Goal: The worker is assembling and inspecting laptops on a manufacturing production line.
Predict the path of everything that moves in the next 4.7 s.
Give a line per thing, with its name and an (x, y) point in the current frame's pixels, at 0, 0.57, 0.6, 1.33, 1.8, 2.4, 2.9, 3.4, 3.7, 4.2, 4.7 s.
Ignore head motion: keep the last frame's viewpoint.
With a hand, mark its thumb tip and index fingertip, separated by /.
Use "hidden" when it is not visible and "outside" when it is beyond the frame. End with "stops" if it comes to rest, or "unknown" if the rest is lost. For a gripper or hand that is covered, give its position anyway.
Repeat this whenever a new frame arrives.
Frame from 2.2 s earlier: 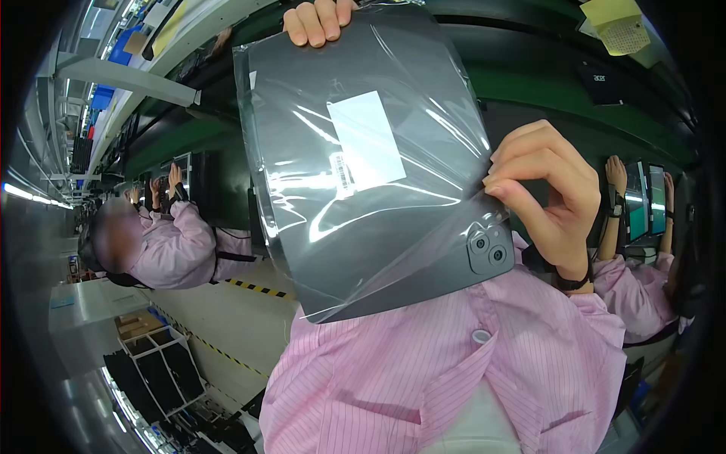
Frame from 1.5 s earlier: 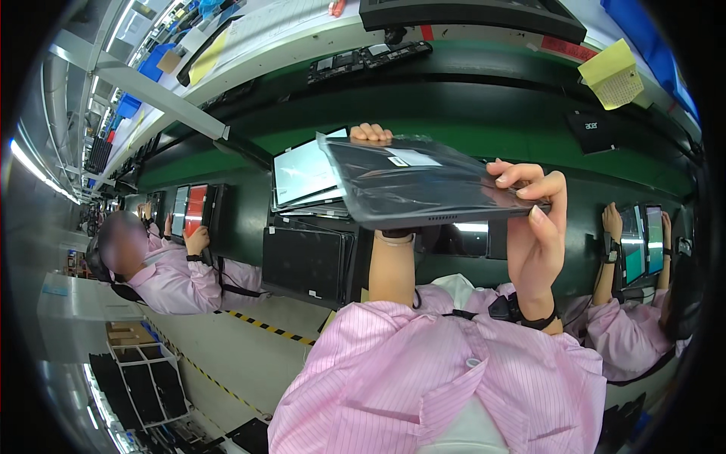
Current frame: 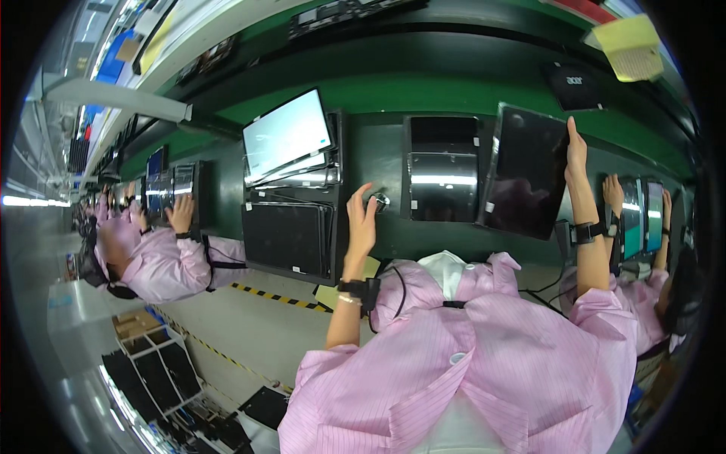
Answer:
dark tablet with protective film: (525, 173) (519, 164) (519, 164) (474, 68) (446, 61) hidden hidden hidden (393, 57) stops
dark tablet with protective film: (444, 168) (444, 168) (444, 168) (401, 73) (382, 67) hidden hidden hidden (327, 68) stops
black foam tray: (482, 173) (482, 173) (482, 173) (438, 70) (416, 74) hidden hidden hidden (361, 70) stops
black and yellow foam pad: (346, 284) (346, 284) (346, 284) (346, 284) (346, 284) (346, 284) (347, 287) (326, 372) (385, 306) (492, 203) (482, 211)
Acer tablet with boot screen: (574, 85) (574, 85) (574, 85) (574, 85) (574, 85) (574, 85) (574, 85) (574, 85) (574, 85) (574, 85) (492, 74)
left hand: (373, 201)/(371, 187) (375, 203)/(387, 199) (375, 203)/(388, 199) (378, 205)/(389, 199) (381, 231)/(377, 221) (366, 315)/(372, 317) (346, 320)/(351, 315) (290, 403)/(279, 390) (313, 342)/(302, 323) (434, 192)/(417, 172) (396, 203)/(392, 197)
right hand: (570, 119)/(559, 126) (525, 176)/(538, 160) (518, 192)/(531, 173) (444, 115)/(448, 87) (446, 90)/(446, 69) (399, 272)/(402, 267) (368, 258)/(379, 254) (342, 348)/(337, 315) (475, 294)/(496, 258) (563, 173)/(577, 156) (504, 102)/(494, 72)

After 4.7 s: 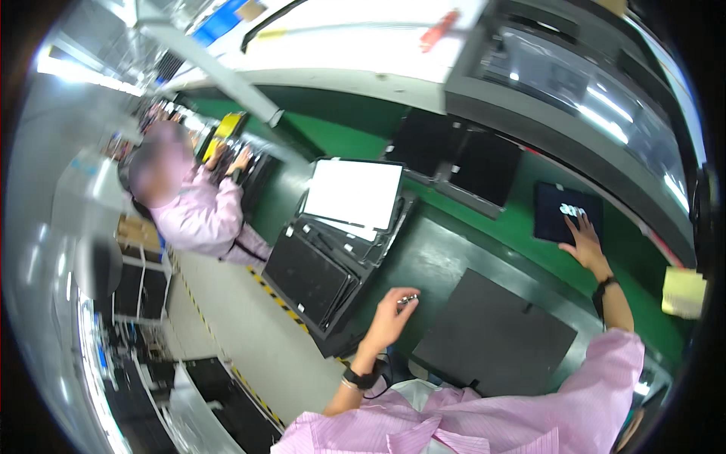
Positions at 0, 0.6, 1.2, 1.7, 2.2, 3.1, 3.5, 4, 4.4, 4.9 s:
Acer tablet with boot screen: (567, 215) (556, 256) (429, 350) stops
grey tablet with film and white label: (353, 193) (353, 193) (353, 193) (344, 192) (364, 319) (383, 381) (368, 386) (370, 391) (382, 390) (380, 390)
left hand: (416, 302)/(416, 293) (329, 205)/(338, 215) (333, 205)/(343, 212) (280, 247)/(261, 229) (329, 314)/(335, 304) (320, 402)/(365, 399) (317, 426)/(327, 366) (331, 424)/(333, 373) (341, 426)/(341, 374) (312, 411)/(339, 382)
right hand: (562, 250)/(569, 216) (575, 280)/(566, 264) (449, 263)/(450, 246) (410, 175)/(421, 168) (560, 333)/(566, 269) (488, 348)/(487, 319) (485, 333)/(486, 329) (487, 340)/(487, 332) (492, 346)/(492, 335) (489, 358)/(494, 342)

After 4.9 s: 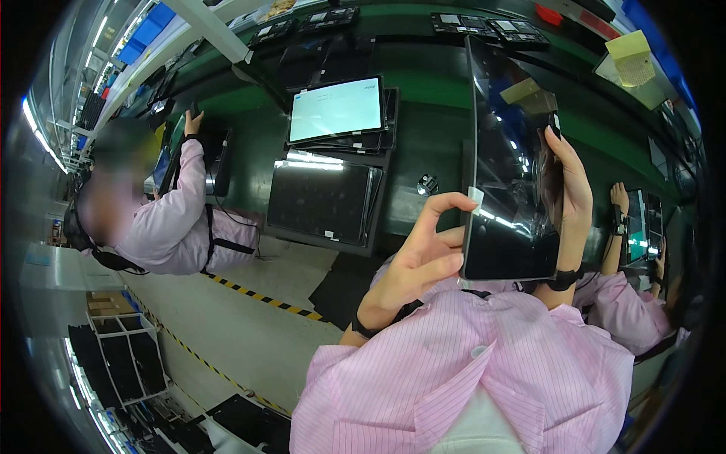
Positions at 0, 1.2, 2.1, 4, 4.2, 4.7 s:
grey tablet with film and white label: (513, 170) (574, 167) (603, 193) (571, 190) (564, 182) (563, 175)
left hand: (464, 261)/(469, 198) (526, 239)/(517, 187) (599, 277)/(598, 227) (582, 275)/(577, 240) (579, 262)/(575, 235) (566, 239)/(575, 218)
right hand: (552, 131)/(545, 122) (551, 173)/(558, 141) (556, 168)/(550, 140) (550, 147)/(526, 139) (547, 144)/(521, 140) (550, 140)/(527, 141)

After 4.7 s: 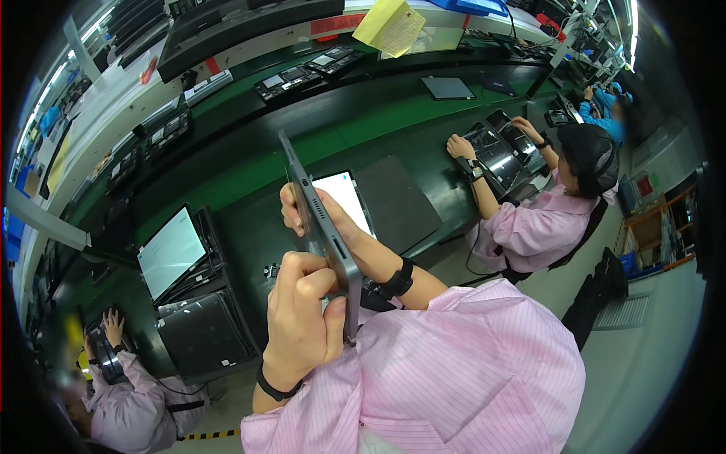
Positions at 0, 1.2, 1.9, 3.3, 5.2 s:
grey tablet with film and white label: (321, 227) (335, 238) (343, 239) (349, 255) (340, 235)
left hand: (345, 293)/(332, 277) (381, 303)/(360, 290) (359, 317)/(355, 313) (413, 318)/(374, 300) (374, 266)/(369, 268)

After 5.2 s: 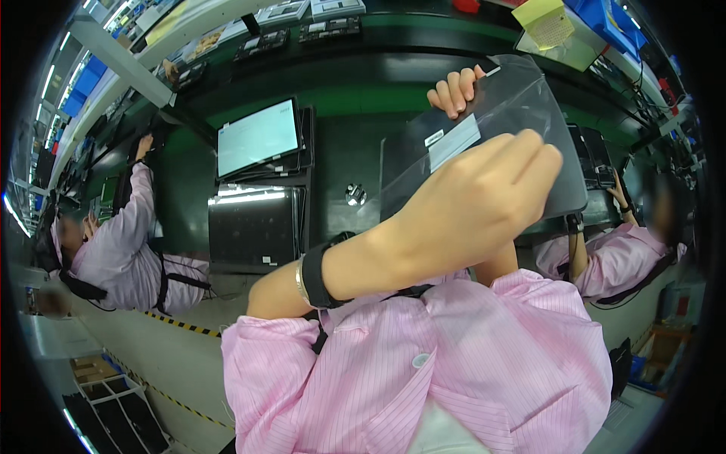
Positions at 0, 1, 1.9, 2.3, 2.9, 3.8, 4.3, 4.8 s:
grey tablet with film and white label: (482, 148) (460, 137) (470, 147) (468, 141) (471, 139) (492, 152) (494, 151) (506, 142)
left hand: (527, 169)/(530, 163) (551, 192)/(554, 181) (399, 203)/(386, 134) (417, 183)/(435, 170) (442, 210)/(462, 199) (397, 119)/(390, 121) (382, 130)/(362, 128) (416, 207)/(411, 196)
right hand: (473, 68)/(473, 100) (443, 58)/(453, 93) (455, 57)/(469, 88) (461, 60)/(470, 88) (472, 59)/(479, 88) (513, 64)/(518, 100) (515, 60)/(520, 96) (524, 67)/(526, 93)

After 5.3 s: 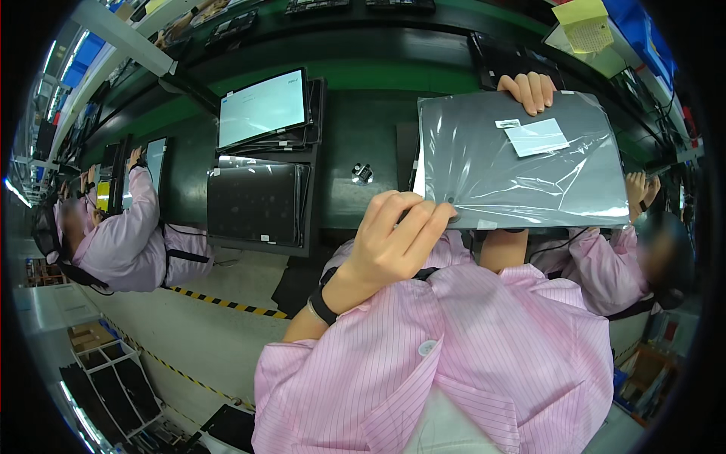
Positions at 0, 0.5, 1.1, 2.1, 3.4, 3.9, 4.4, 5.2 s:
grey tablet with film and white label: (522, 161) (525, 162) (470, 102) (425, 127) (451, 153) (366, 119) (288, 126) (280, 135)
left hand: (440, 216)/(444, 208) (451, 236)/(451, 222) (364, 122)/(382, 108) (289, 59)/(321, 52) (408, 187)/(421, 150) (202, 141)/(304, 60) (131, 128)/(188, 113) (144, 97)/(202, 109)
right hand: (550, 81)/(551, 110) (549, 81)/(547, 109) (567, 88)/(529, 90) (466, 139)/(472, 132) (516, 145)/(505, 142) (413, 146)/(405, 122) (426, 240)/(433, 223) (460, 229)/(473, 204)

